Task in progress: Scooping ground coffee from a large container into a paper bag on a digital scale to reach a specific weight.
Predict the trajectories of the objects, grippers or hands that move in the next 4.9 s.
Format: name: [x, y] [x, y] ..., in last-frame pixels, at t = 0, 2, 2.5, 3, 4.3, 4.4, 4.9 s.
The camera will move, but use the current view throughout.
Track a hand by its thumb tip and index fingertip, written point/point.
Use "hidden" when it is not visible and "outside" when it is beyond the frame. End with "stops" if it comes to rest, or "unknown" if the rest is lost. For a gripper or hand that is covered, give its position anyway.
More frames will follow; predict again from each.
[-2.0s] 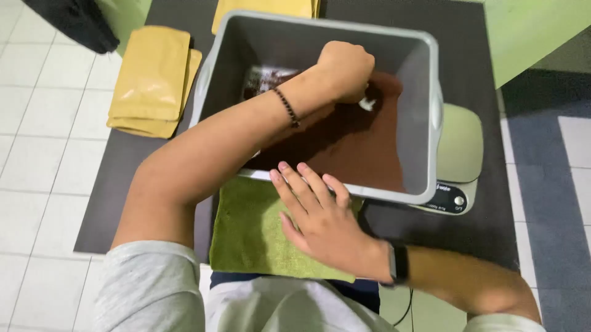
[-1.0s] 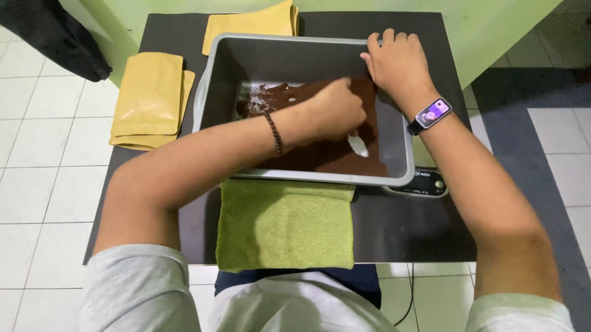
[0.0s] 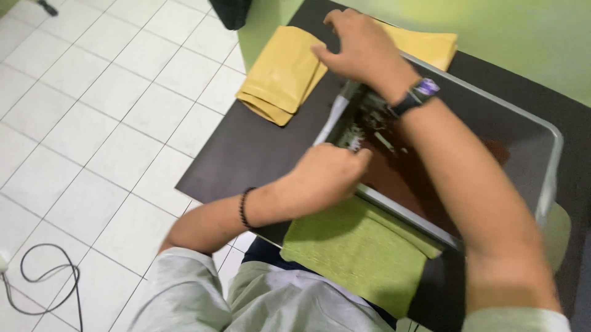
white plastic spoon: [355, 144] hidden [347, 163] stops
yellow foil-lined paper pouch: [280, 69] hidden outside outside [526, 208] [507, 205] [493, 207]
left hand: [344, 169]/[349, 170] [343, 126]/[307, 114] outside/[567, 102] [491, 182]/[495, 110] [516, 194]/[533, 136] [477, 194]/[517, 131] [450, 190]/[454, 147]

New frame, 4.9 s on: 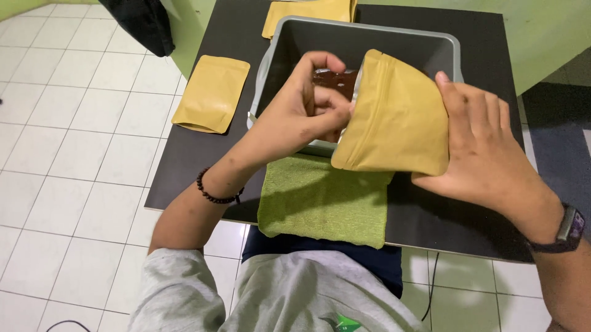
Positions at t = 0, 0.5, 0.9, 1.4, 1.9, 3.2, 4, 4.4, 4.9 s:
white plastic spoon: [252, 119] hidden hidden hidden [276, 127] [375, 100] [350, 59] [378, 45] [430, 44]
yellow foil-lined paper pouch: [397, 115] [386, 119] [393, 81] [404, 69] [487, 103] [534, 118] [484, 102] [465, 104] [468, 101]
left hand: [350, 112]/[343, 76] [335, 118]/[323, 126] [342, 86]/[318, 98] [344, 91]/[345, 81] [279, 125]/[255, 119] [374, 94]/[369, 100] [341, 47]/[329, 66] [365, 30]/[339, 49] [397, 47]/[400, 48]
right hand: [414, 177]/[442, 76] [408, 168]/[426, 89] [381, 107]/[427, 47] [408, 102]/[447, 55] [441, 98]/[494, 54] [489, 113]/[525, 65] [489, 145]/[492, 91] [482, 147]/[477, 96] [466, 148]/[472, 99]

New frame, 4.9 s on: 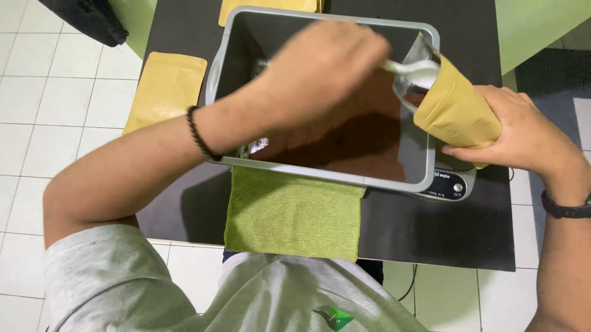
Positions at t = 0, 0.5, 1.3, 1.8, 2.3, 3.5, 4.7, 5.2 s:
white plastic spoon: [399, 68] [329, 85] [320, 74] [398, 98] [338, 54] [308, 76] [346, 107] [336, 120]
yellow foil-lined paper pouch: [452, 104] [460, 106] [449, 103] [449, 98] [472, 88] [442, 106] [451, 108] [450, 108]
left hand: [365, 60]/[368, 64] [301, 81]/[317, 82] [307, 55]/[294, 79] [409, 67]/[406, 62] [307, 62]/[317, 48] [296, 58]/[275, 82] [328, 100]/[332, 108] [332, 105]/[324, 123]
right hand: [448, 157]/[457, 100] [448, 159]/[470, 112] [455, 150]/[467, 102] [452, 148]/[465, 93] [461, 144]/[487, 83] [453, 156]/[459, 95] [457, 159]/[469, 97] [462, 158]/[470, 97]

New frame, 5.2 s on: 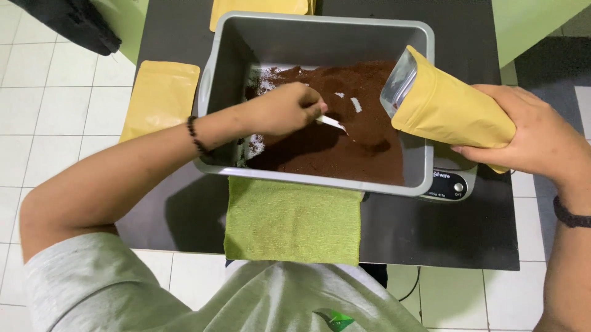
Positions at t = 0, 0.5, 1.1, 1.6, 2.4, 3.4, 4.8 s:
white plastic spoon: [332, 123] [324, 79] [336, 47] [363, 81] [321, 120] [398, 55] [329, 71]
yellow foil-lined paper pouch: [449, 106] [435, 101] [447, 103] [459, 106] [448, 111] [449, 105] [501, 103]
left hand: [327, 108]/[321, 126] [309, 57]/[290, 90] [317, 37]/[300, 48] [339, 76]/[351, 77] [318, 104]/[309, 122] [352, 49]/[361, 46] [317, 70]/[304, 70]
right hand: [462, 156]/[468, 93] [448, 152]/[448, 89] [451, 153]/[464, 90] [459, 159]/[474, 96] [456, 161]/[461, 100] [442, 156]/[455, 88] [499, 146]/[531, 79]

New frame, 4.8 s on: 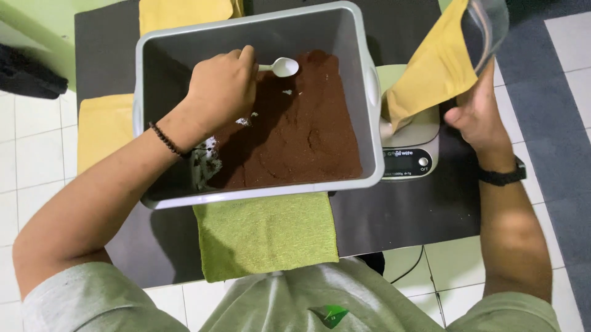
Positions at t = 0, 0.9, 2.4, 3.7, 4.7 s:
white plastic spoon: [270, 67] [274, 69] [270, 67] [287, 122] [289, 77]
yellow foil-lined paper pouch: [441, 66] [467, 165] [437, 54] [419, 56] [385, 92]
left hand: [257, 69]/[243, 72] [258, 67]/[245, 72] [250, 68]/[245, 71] [273, 115]/[280, 120] [287, 104]/[278, 78]
right hand: [448, 113]/[467, 35] [421, 201]/[425, 165] [387, 102]/[399, 60] [392, 96]/[425, 34] [399, 142]/[393, 69]

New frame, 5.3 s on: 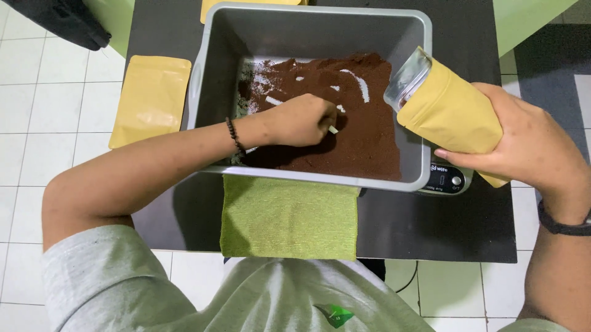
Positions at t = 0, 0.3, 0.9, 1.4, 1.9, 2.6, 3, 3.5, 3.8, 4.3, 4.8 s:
white plastic spoon: [332, 130] [324, 121] [382, 73] [341, 49] [352, 124] [308, 87] [325, 65] [350, 35] [329, 53] [323, 60] [341, 129]
yellow foil-lined paper pouch: [448, 111] [446, 112] [435, 110] [452, 108] [458, 112] [444, 113] [441, 111] [493, 83] [514, 89] [503, 96] [501, 91]
left hand: [322, 123]/[328, 132] [311, 114]/[318, 122] [356, 83]/[366, 75] [316, 55]/[319, 53] [347, 115]/[352, 126] [295, 74]/[302, 94] [399, 97]/[387, 96] [321, 29]/[330, 38] [307, 46]/[309, 51] [312, 60]/[302, 61] [334, 123]/[337, 133]
right hand: [443, 159]/[462, 94] [440, 163]/[459, 94] [429, 159]/[446, 90] [442, 156]/[466, 92] [446, 160]/[467, 98] [440, 159]/[456, 94] [431, 161]/[443, 90] [445, 125]/[487, 82] [451, 126]/[505, 60] [590, 123]/[580, 68] [432, 131]/[480, 74]

